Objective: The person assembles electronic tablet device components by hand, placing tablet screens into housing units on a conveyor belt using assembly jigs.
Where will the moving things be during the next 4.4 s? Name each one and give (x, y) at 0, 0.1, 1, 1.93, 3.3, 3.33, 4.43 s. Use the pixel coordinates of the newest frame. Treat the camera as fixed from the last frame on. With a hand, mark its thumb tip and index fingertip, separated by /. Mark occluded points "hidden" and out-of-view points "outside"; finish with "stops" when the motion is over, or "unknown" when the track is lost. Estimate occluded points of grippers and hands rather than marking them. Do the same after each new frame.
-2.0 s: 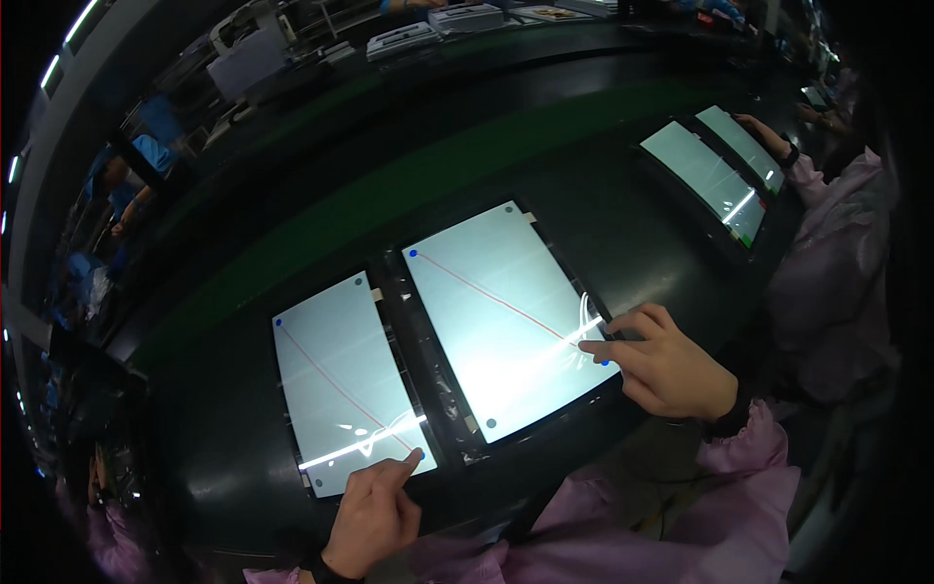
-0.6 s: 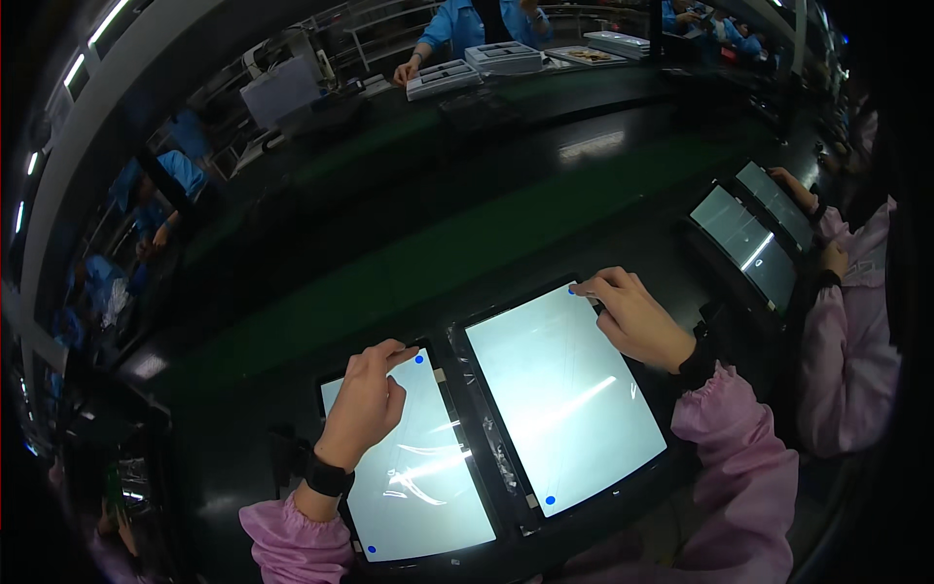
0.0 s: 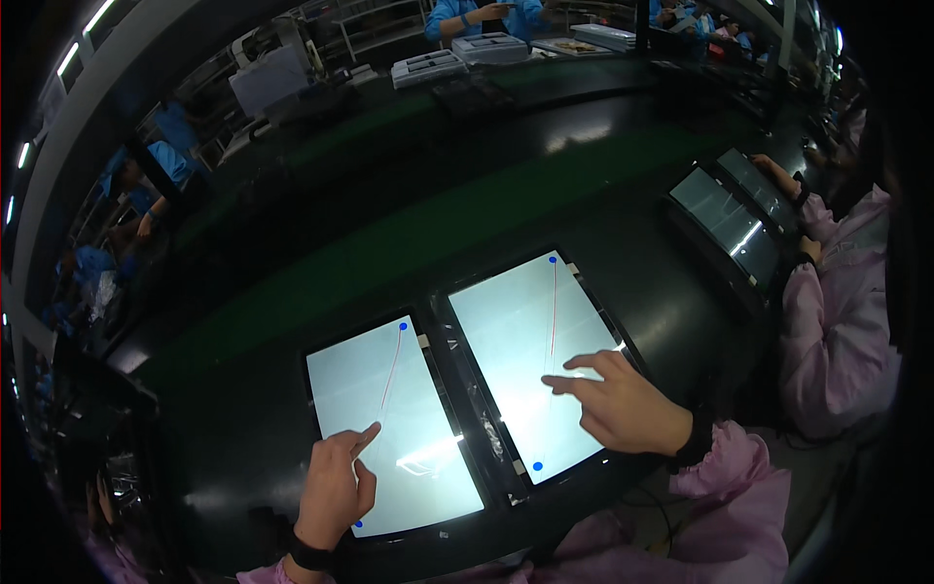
left hand: (358, 468)/(365, 435) (355, 490)/(362, 456) (351, 557)/(349, 527) (353, 385)/(355, 345) (353, 511)/(352, 486) (353, 517)/(352, 490) (333, 525)/(329, 501)
right hand: (587, 410)/(558, 382) (583, 439)/(551, 409) (574, 486)/(542, 458) (674, 389)/(671, 358) (692, 379)/(689, 360) (692, 379)/(689, 359) (641, 432)/(617, 417)

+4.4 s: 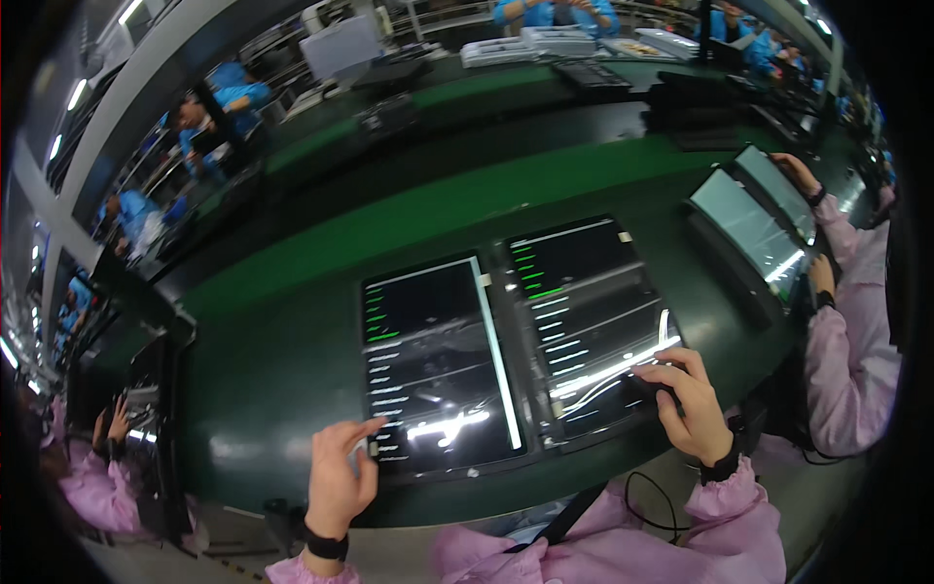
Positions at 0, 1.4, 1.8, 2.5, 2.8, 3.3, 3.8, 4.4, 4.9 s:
tablet on black foam pad: (439, 365) (439, 365) (439, 365) (439, 365) (427, 322) (408, 251) (393, 187) (394, 159) (394, 159)
tablet on black foam pad: (595, 324) (595, 324) (595, 324) (595, 324) (605, 319) (629, 325) (517, 155) (492, 143) (492, 143)
tablet on black foam pad: (747, 229) (747, 229) (747, 229) (747, 229) (747, 229) (747, 229) (747, 229) (747, 229) (578, 321)
tablet on black foam pad: (778, 191) (778, 191) (778, 191) (778, 191) (778, 191) (778, 191) (778, 191) (778, 191) (678, 280)
left hand: (358, 456)/(363, 427) (431, 268)/(436, 264) (424, 267)/(429, 263) (421, 264)/(433, 255) (363, 291)/(366, 266) (358, 429)/(340, 406) (362, 284)/(344, 265) (421, 317)/(410, 288) (430, 365)/(426, 338)
right hand: (666, 396)/(647, 374) (594, 227)/(582, 226) (589, 226)/(579, 227) (578, 222)/(561, 221) (623, 264)/(616, 247) (653, 369)/(657, 348) (540, 233)/(543, 203) (649, 420)/(647, 388) (753, 277)/(753, 272)

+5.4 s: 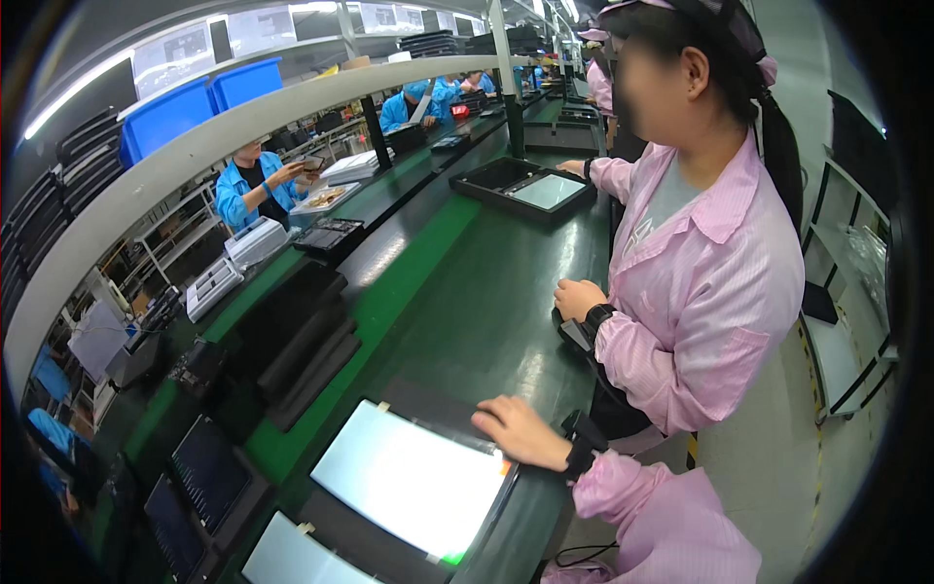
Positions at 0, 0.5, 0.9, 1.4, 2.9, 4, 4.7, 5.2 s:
tablet on black foam pad: (304, 566) outside outside outside stops
tablet on black foam pad: (412, 480) (391, 501) (385, 509) stops
right hand: (477, 420)/(481, 409) (471, 442)/(466, 423) (426, 450)/(407, 437) (420, 458)/(399, 437) (402, 580)/(380, 576) (481, 415)/(474, 407) (480, 422)/(475, 414) (480, 499)/(462, 481)

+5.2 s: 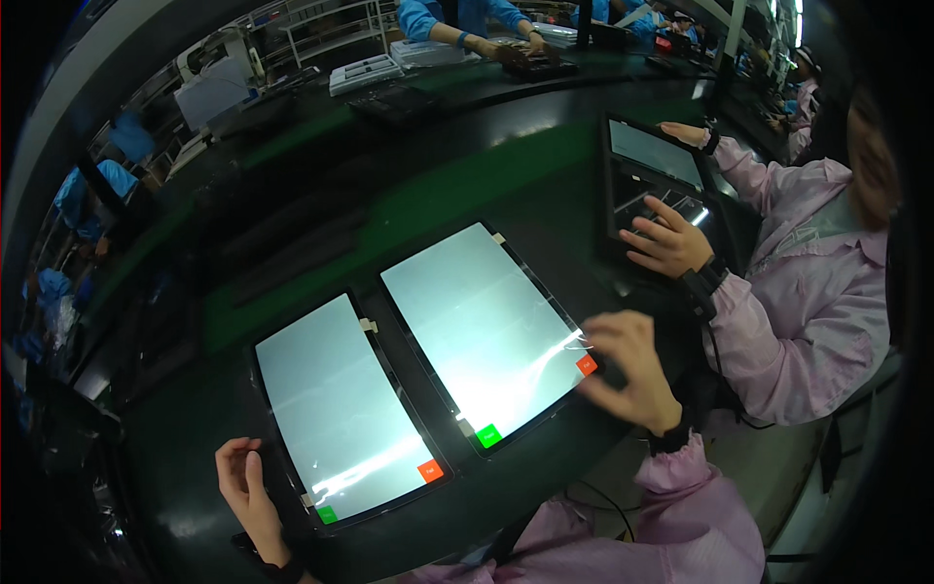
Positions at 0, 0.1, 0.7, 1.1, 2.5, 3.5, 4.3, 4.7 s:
left hand: (252, 453)/(250, 440) (250, 452)/(247, 439) (259, 449)/(256, 439) (259, 448)/(256, 438) (334, 525)/(281, 470) (261, 433)/(264, 409) (249, 399)/(245, 372) (259, 400)/(253, 369)
right hand: (590, 372)/(592, 342) (570, 418)/(567, 390) (535, 402)/(518, 383) (506, 407)/(483, 385) (506, 431)/(477, 369) (509, 313)/(486, 303) (437, 296)/(404, 284) (441, 301)/(409, 292)

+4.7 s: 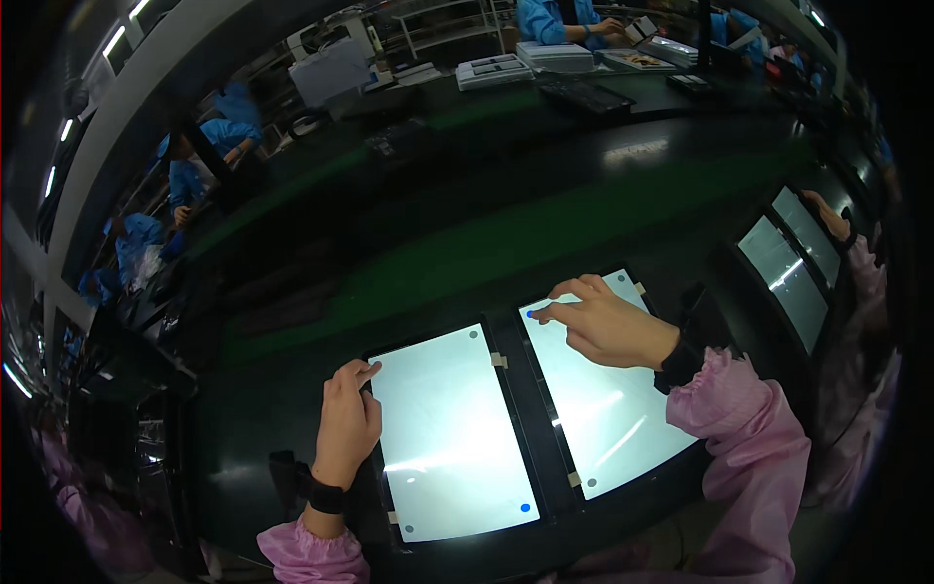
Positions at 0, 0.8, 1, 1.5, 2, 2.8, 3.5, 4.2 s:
left hand: (365, 399)/(366, 369) (470, 519)/(499, 489) (473, 529)/(515, 496) (476, 537)/(510, 498) (479, 542)/(516, 504) (404, 439)/(407, 404) (445, 362)/(457, 329) (396, 516)/(410, 486)
right hand: (575, 333)/(546, 318) (674, 411)/(643, 389) (688, 425)/(660, 400) (711, 449)/(686, 423) (713, 451)/(689, 423) (725, 380)/(702, 349) (649, 307)/(630, 283) (636, 470)/(608, 439)

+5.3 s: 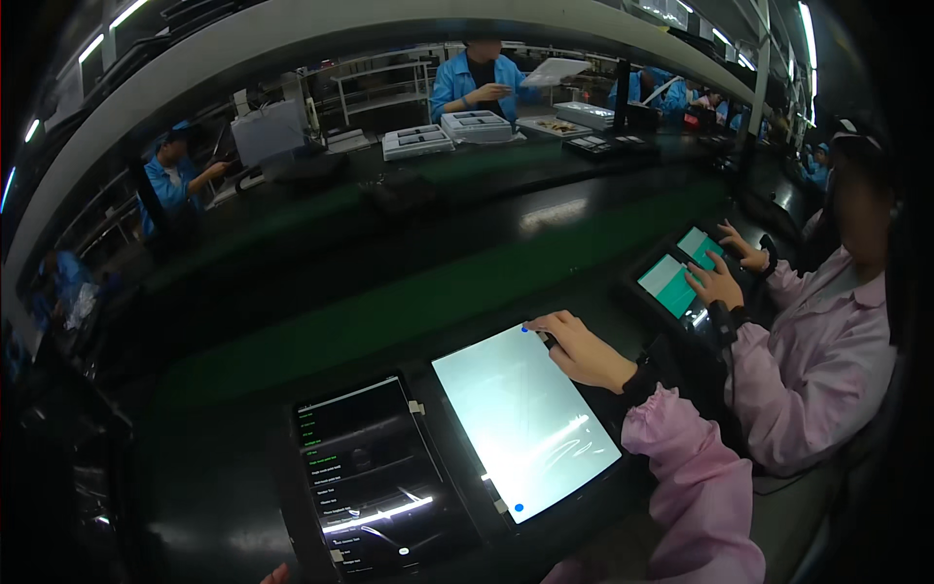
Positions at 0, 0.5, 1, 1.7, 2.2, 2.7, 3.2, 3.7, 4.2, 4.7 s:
left hand: outside/(269, 572) (297, 583)/(271, 568) (299, 583)/(272, 570) (298, 582)/(272, 569) (303, 556)/(289, 534) (293, 496)/(285, 467) (309, 508)/(286, 468) (338, 576)/(330, 553) (300, 489)/(306, 470) (352, 380)/(358, 376)
right hand: (559, 350)/(532, 328) (566, 441)/(525, 422) (561, 520)/(525, 508) (557, 525)/(530, 514) (588, 453)/(555, 428) (566, 410)/(539, 390) (578, 401)/(558, 377) (602, 481)/(578, 473) (590, 385)/(568, 372) (517, 318)/(506, 318)

